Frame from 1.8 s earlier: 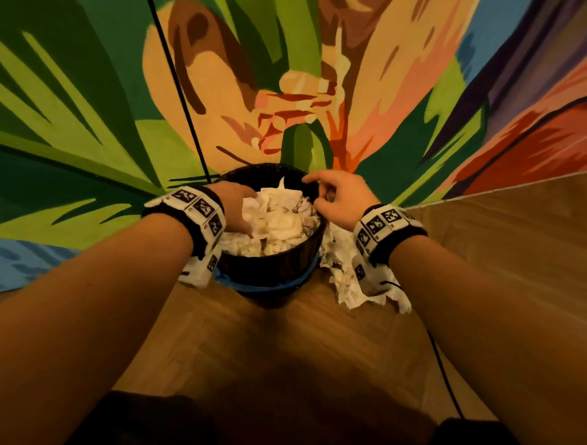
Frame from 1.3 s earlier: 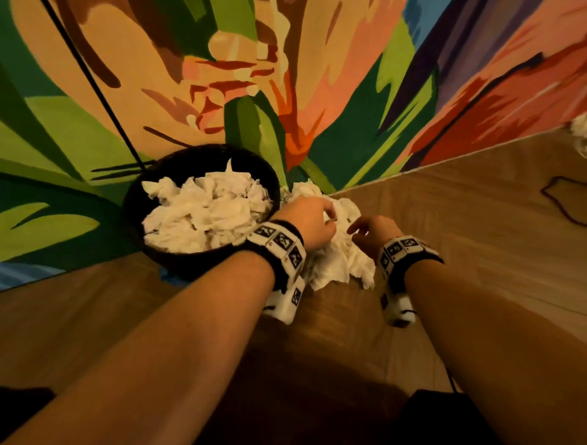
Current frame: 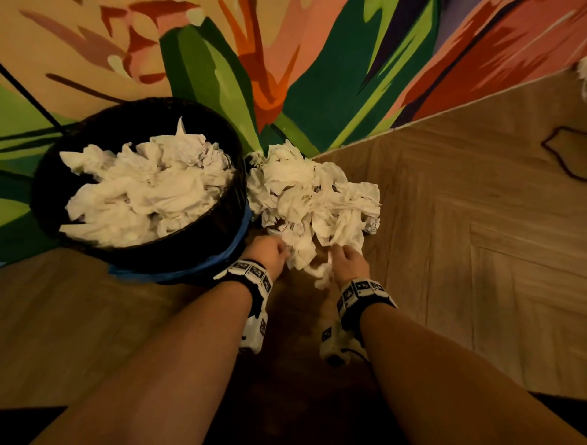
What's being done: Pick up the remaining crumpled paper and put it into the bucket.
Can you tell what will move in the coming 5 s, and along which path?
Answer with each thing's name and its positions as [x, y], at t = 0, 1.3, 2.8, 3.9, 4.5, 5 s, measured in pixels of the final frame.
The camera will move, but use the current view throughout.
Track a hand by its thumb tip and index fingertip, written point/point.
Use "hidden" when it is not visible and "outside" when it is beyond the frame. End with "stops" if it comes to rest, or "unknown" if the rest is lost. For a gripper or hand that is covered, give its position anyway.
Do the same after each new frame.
crumpled white tissue wad: [297, 248] [272, 260] [267, 211] hidden hidden hidden
twisted white tissue scrap: [321, 272] [308, 274] [309, 154] hidden hidden hidden
left hand: [287, 249]/[283, 254] [259, 287]/[274, 269] [295, 195]/[284, 211] [140, 215]/[113, 236] [164, 209]/[157, 196] [119, 99]/[99, 153]
right hand: [335, 245]/[336, 248] [303, 282]/[311, 271] [309, 155]/[302, 145] [153, 226]/[205, 240] [174, 211]/[196, 223] [264, 142]/[252, 119]

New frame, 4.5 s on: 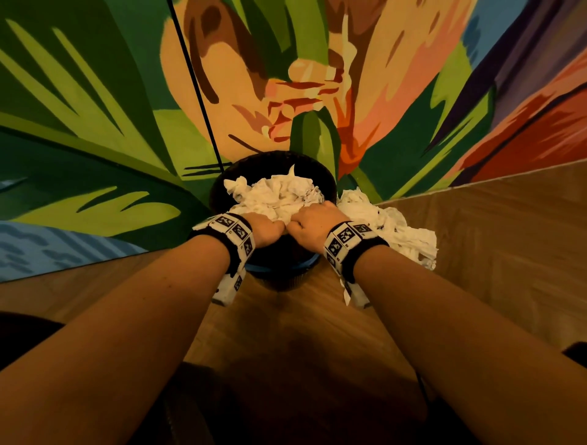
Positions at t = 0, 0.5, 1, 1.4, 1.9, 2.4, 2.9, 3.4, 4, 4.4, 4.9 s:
small crumpled paper ball with tissue scraps: hidden hidden hidden [348, 261] [348, 261] [348, 261] [346, 263] [339, 260] [351, 261] [342, 285] [348, 272]
bunch of white tissue strips: hidden hidden hidden [368, 275] [361, 283] [368, 310] [350, 320] [362, 327] [359, 315] [370, 324] [388, 272]
left hand: [281, 220]/[272, 212] [286, 151]/[268, 179] [382, 269]/[373, 278] [348, 311]/[356, 286] [333, 306]/[336, 286] [337, 291]/[328, 301] [334, 299]/[353, 272] [323, 295]/[330, 295] [347, 276]/[349, 250] [347, 289]/[338, 281] [352, 278]/[353, 276]
right hand: [290, 221]/[299, 232] [359, 182]/[352, 168] [393, 281]/[389, 280] [366, 305]/[360, 292] [358, 294]/[362, 294] [381, 300]/[393, 305] [353, 307]/[345, 285] [365, 298]/[369, 306] [357, 312]/[362, 295] [375, 326]/[370, 320] [385, 274]/[388, 264]

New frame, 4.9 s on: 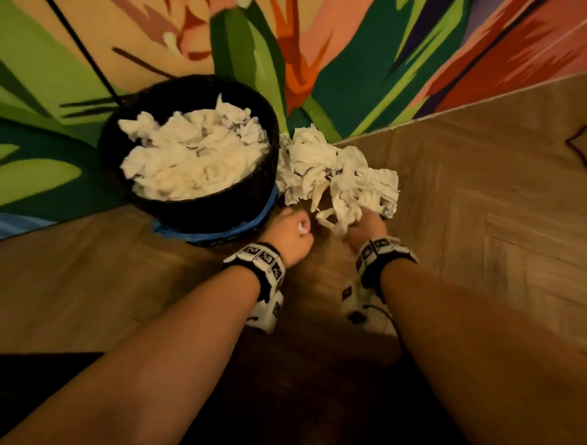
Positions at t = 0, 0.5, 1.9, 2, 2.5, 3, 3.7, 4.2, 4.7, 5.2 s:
small crumpled paper ball with tissue scraps: [302, 228] [155, 2] hidden hidden hidden hidden hidden hidden hidden hidden
bunch of white tissue strips: [347, 223] [283, 74] hidden hidden hidden hidden hidden hidden hidden hidden
crumpled white tissue piece: hidden hidden hidden hidden hidden hidden [325, 218] [325, 216] [330, 217] [317, 204]
crumpled white tissue piece: hidden hidden hidden hidden hidden hidden [366, 209] [360, 246] [369, 245] [374, 244]
left hand: [307, 234]/[308, 232] [166, 11]/[180, 19] [188, 167]/[167, 185] [186, 166]/[168, 180] [140, 112]/[170, 103] [334, 137]/[344, 152] [324, 248]/[330, 230] [312, 221]/[311, 218] [342, 224]/[318, 225] [309, 203]/[308, 194]
right hand: [343, 226]/[347, 213] [285, 38]/[267, 43] [222, 161]/[246, 178] [225, 162]/[246, 180] [265, 130]/[215, 111] [374, 148]/[355, 136] [359, 248]/[352, 229] [339, 264]/[332, 257] [365, 246]/[378, 238] [380, 243]/[382, 232]

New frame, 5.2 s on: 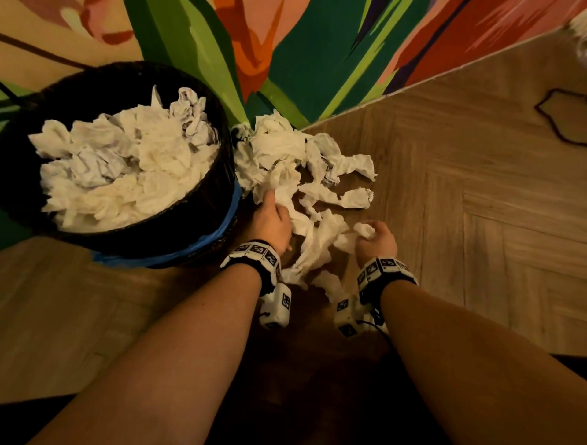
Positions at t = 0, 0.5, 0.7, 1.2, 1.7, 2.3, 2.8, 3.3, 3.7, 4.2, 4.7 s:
crumpled white tissue piece: [287, 202] [283, 222] [274, 223] [303, 169] [6, 9] [36, 37] hidden hidden hidden hidden hidden
crumpled white tissue piece: [353, 237] [324, 291] [331, 299] [305, 218] [248, 41] [155, 47] [154, 105] hidden hidden hidden hidden
left hand: [279, 202]/[277, 192] [290, 226]/[281, 229] [271, 230]/[273, 221] [298, 177]/[307, 152] outside outside [103, 107]/[92, 105] [98, 110]/[110, 112] [52, 80]/[48, 87] [113, 157]/[91, 151] [95, 42]/[73, 54]
right hand: [359, 236]/[360, 224] [312, 305]/[319, 274] [330, 302]/[326, 290] [350, 191]/[349, 160] [192, 16]/[234, 73] [155, 55]/[160, 22] [160, 89]/[162, 95] [149, 117]/[158, 119] [140, 146]/[146, 118] [177, 151]/[160, 139] [182, 64]/[170, 50]

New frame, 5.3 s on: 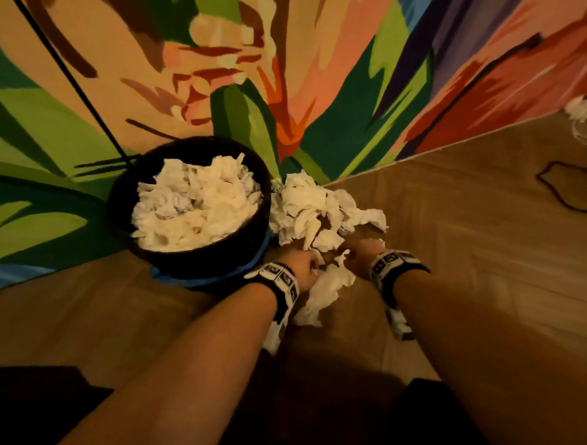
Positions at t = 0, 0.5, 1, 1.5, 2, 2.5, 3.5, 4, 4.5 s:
long white tissue sheet: [323, 291] [319, 287] [318, 287] [302, 288] [299, 302] [304, 283] [297, 311] [320, 203] [163, 165]
bunch of white tissue scraps: [345, 268] [344, 271] [339, 270] [344, 275] [331, 298] [326, 290] [336, 292] [361, 167] [245, 149]
left hand: [317, 272]/[317, 268] [304, 314]/[303, 297] [297, 307]/[309, 287] [303, 316]/[305, 302] [286, 297]/[296, 297] [301, 281]/[298, 284] [287, 294]/[300, 303] [304, 186]/[336, 194] [129, 140]/[155, 140]
right hand: [344, 260]/[337, 253] [331, 293]/[328, 294] [351, 261]/[357, 265] [357, 295]/[344, 260] [325, 290]/[329, 285] [323, 272]/[314, 264] [340, 278]/[343, 282] [337, 167]/[347, 178] [249, 139]/[248, 114]

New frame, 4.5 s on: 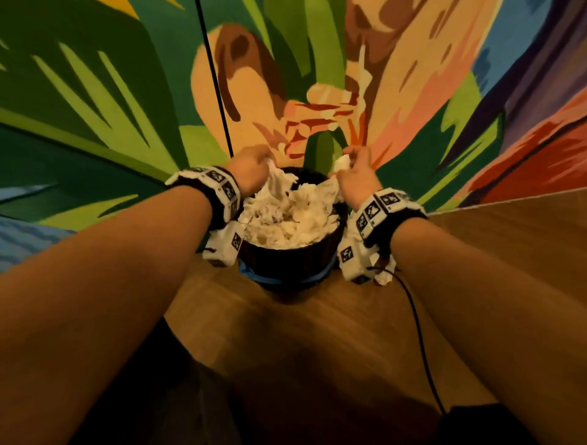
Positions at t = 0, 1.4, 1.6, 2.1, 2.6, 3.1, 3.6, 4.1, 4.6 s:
small crumpled paper ball: [432, 279] [432, 279] [432, 279] [432, 279] [432, 279] [413, 290] hidden hidden hidden
twisted white tissue strip: [388, 267] [388, 267] [388, 267] [388, 267] [388, 267] [388, 267] [387, 269] [404, 285] [413, 280]
folded white tissue strip: [369, 261] [369, 261] [369, 261] [369, 261] [369, 261] [369, 261] [359, 277] [362, 282] [370, 286]
left hand: [260, 164]/[274, 165] [271, 228]/[262, 232] [273, 203]/[265, 208] [392, 183]/[382, 192] [368, 282]/[374, 274] [363, 289]/[372, 265] [358, 295]/[357, 293] [352, 283]/[366, 273] [361, 289]/[370, 271]
right hand: [341, 171]/[343, 153] [304, 232]/[294, 238] [322, 220]/[297, 216] [419, 206]/[400, 206] [425, 276]/[422, 271] [408, 301]/[411, 294] [391, 301]/[376, 281] [387, 305]/[390, 286] [402, 291]/[401, 291]

